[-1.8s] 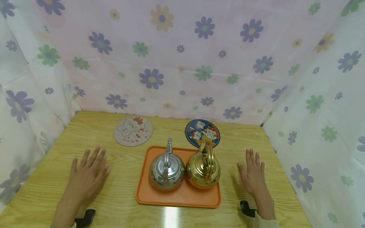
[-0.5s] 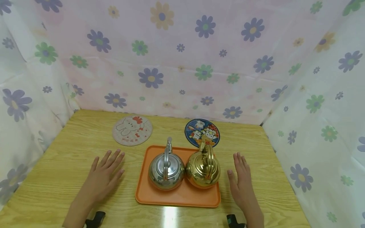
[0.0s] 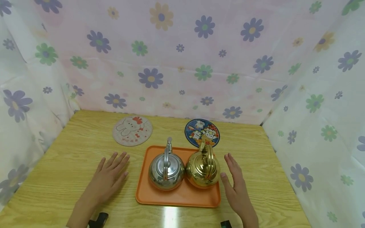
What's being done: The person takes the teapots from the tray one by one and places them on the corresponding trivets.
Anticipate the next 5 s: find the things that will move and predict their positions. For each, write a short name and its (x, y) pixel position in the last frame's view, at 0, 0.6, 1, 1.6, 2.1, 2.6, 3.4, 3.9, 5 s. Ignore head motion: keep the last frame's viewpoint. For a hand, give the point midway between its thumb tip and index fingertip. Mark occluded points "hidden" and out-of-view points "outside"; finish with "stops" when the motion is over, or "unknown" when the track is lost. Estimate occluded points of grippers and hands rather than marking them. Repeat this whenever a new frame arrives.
gold teapot: (202, 168) (202, 168) (202, 168) (202, 168) (202, 168) (202, 168) (203, 168) (204, 167) (202, 158)
left hand: (126, 164) (133, 167) (137, 168) (142, 168) stops
right hand: (219, 162) (217, 161) (215, 160) (213, 156) (211, 155) (205, 155) (203, 156) (203, 155) (202, 145)

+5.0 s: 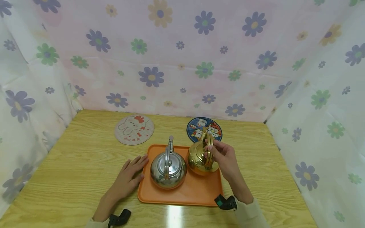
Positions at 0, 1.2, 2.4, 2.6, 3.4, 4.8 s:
gold teapot: (204, 156) (203, 156) (203, 154) (203, 151) (203, 146) (204, 141)
right hand: (204, 144) (204, 143) (205, 141) (205, 140) (206, 137) (206, 130)

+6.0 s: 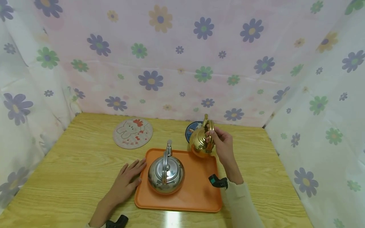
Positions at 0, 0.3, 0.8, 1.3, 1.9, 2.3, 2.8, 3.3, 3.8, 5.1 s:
gold teapot: (203, 141) (203, 139) (203, 136) stops
right hand: (205, 129) (205, 126) (205, 123) (207, 120) (208, 118) (207, 119) (207, 117) (207, 117) (207, 117) (209, 121)

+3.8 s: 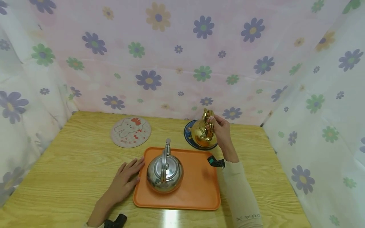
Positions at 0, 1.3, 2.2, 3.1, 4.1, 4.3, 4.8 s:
left hand: (140, 169) (139, 170) (139, 170) (137, 161) (141, 161) (141, 161) (146, 154)
right hand: (206, 115) (208, 119) (210, 126) (211, 140) (204, 170) (206, 172) (209, 174)

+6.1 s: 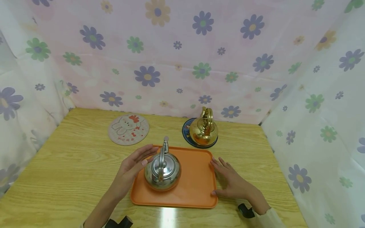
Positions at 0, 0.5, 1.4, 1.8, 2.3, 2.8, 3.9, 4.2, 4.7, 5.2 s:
left hand: (146, 152) (147, 152) (149, 151) (152, 153) (156, 151) (158, 153) (162, 157) (162, 156) (161, 154) (157, 151)

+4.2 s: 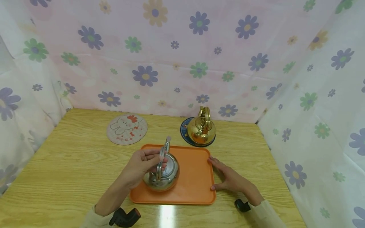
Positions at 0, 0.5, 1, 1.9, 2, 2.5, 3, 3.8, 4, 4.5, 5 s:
silver teapot: (161, 170) (160, 169) (157, 165) (151, 161) (149, 160) (145, 154) (140, 150) (139, 142) (136, 139) (131, 136) (128, 135)
left hand: (161, 154) (159, 152) (156, 150) (145, 144) (143, 143) (140, 137) (136, 131) (132, 124) (129, 121) (128, 117) (126, 115)

